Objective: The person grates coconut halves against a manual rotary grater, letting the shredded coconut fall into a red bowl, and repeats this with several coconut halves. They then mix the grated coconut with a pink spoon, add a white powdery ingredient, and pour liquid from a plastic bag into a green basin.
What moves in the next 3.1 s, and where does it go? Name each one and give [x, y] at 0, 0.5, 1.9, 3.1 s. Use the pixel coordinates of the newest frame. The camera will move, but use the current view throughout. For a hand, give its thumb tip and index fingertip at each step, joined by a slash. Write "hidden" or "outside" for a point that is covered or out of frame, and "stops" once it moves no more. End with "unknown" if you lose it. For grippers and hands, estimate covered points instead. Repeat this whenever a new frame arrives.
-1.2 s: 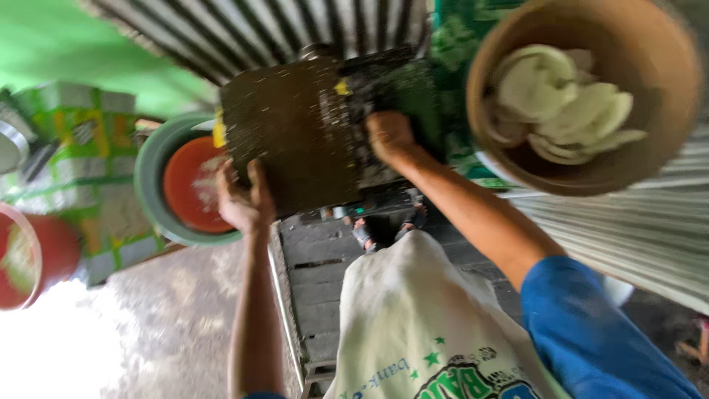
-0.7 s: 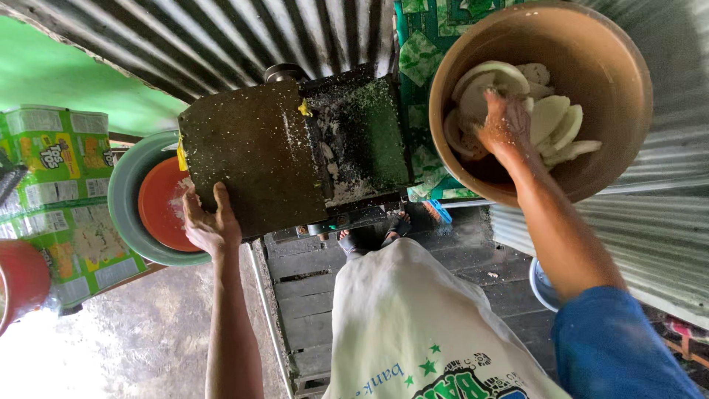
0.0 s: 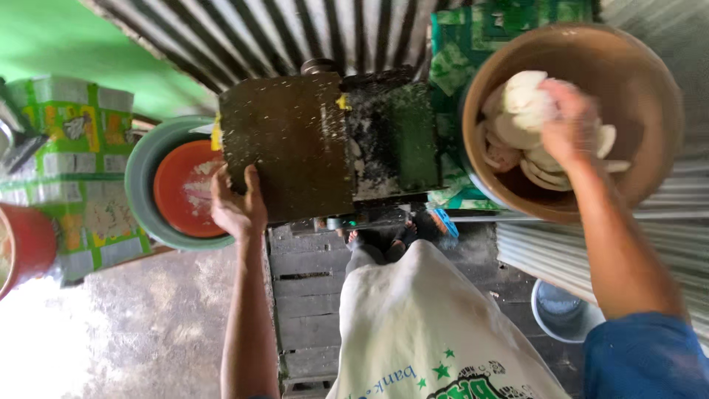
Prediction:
handful of white coconut pieces: [528, 106] [406, 135] [372, 149] [366, 151]
right hand: [543, 89]/[535, 81] [417, 133]/[415, 92] [369, 141]/[370, 123] [368, 160]/[373, 123]

